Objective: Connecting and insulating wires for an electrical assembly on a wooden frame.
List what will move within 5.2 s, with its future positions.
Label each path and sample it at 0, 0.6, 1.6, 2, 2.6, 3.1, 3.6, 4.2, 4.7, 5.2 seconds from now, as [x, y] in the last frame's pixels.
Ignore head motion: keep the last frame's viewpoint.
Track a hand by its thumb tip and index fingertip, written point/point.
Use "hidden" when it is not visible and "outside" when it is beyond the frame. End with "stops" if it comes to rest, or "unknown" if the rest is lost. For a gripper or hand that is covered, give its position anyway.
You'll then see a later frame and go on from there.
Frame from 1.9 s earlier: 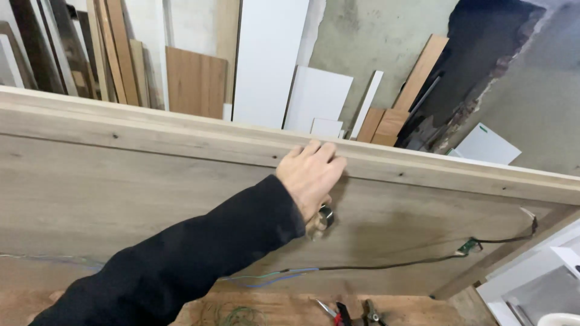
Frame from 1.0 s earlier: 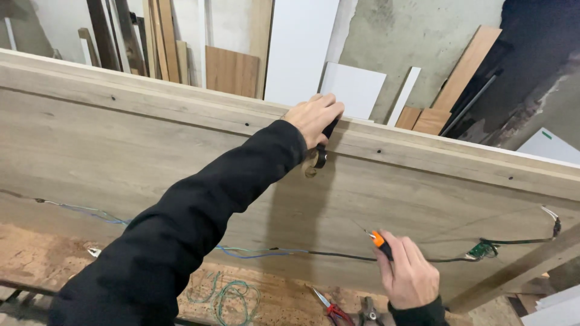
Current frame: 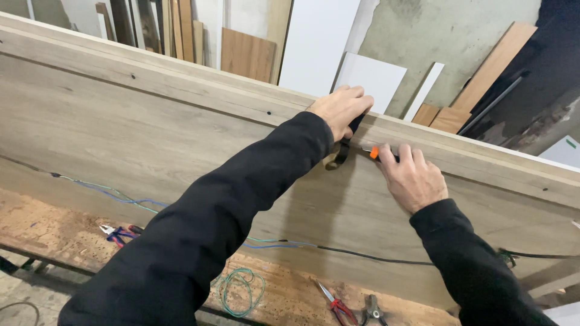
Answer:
orange and black utility knife: [374, 153] [398, 212] [327, 248] [302, 260] stops
strip of black electrical tape: [355, 124] [351, 129] [292, 276] [307, 298] [316, 271] [307, 266] [308, 266] [311, 272] stops
black cable with blue and green wires: [290, 245] [290, 245] [290, 245] [290, 245] [300, 262] [301, 264] [301, 267] [303, 274] [304, 274] [305, 283]
left hand: [348, 134]/[364, 109] [349, 138]/[358, 118] [287, 267]/[283, 263] [302, 275]/[302, 257] [297, 263]/[300, 257] [297, 262]/[301, 258] [305, 257]/[303, 256] [308, 263]/[304, 254] [307, 270]/[299, 269] [306, 280]/[303, 280]
right hand: [384, 164]/[386, 147] [403, 220]/[413, 217] [322, 288]/[309, 277] [311, 315]/[313, 323] [319, 278]/[316, 281] [311, 275]/[308, 278] [311, 275]/[307, 281] [309, 279]/[306, 281] [310, 276]/[309, 274] [311, 281]/[313, 280]

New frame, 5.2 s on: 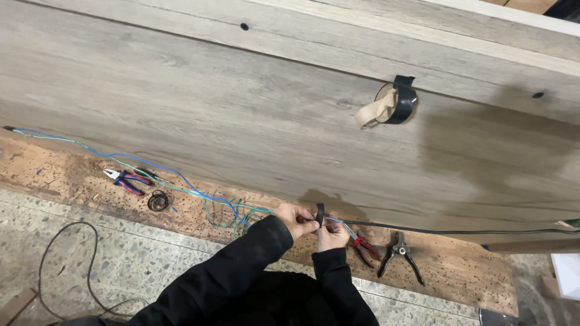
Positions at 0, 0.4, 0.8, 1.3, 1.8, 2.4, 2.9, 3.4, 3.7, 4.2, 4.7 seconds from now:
left hand: [316, 224]/[313, 222] [314, 223]/[311, 219] [310, 224]/[316, 219] [313, 222]/[314, 216] [311, 214]/[311, 213] [309, 224]/[312, 218] [310, 222]/[306, 225] [309, 224]/[307, 221] [307, 222]/[308, 219] [302, 226]/[307, 224] [307, 210]/[307, 209]
right hand: [320, 218]/[321, 216] [323, 233]/[321, 236] [341, 209]/[327, 210] [336, 220]/[336, 217] [323, 231]/[327, 224] [317, 221]/[317, 222] [313, 218]/[314, 214] [312, 231]/[312, 232] [325, 217]/[326, 210] [319, 227]/[320, 224] [329, 237]/[333, 235]

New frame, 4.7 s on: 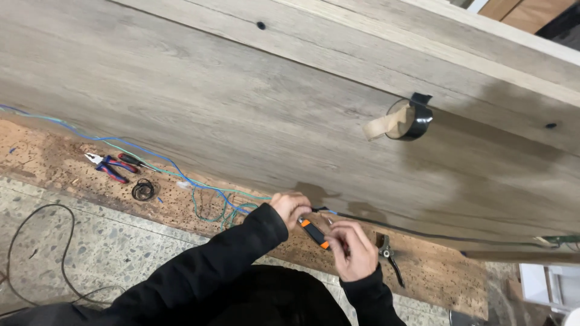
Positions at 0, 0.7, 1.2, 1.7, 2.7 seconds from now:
left hand: [307, 208]/[306, 207] [306, 215]/[311, 211] [310, 215]/[310, 215] [311, 211]/[308, 221] [313, 218]/[312, 214]
right hand: [329, 237]/[333, 235] [319, 216]/[312, 221] [318, 212]/[317, 209] [317, 212]/[314, 206] [321, 219]/[324, 209]

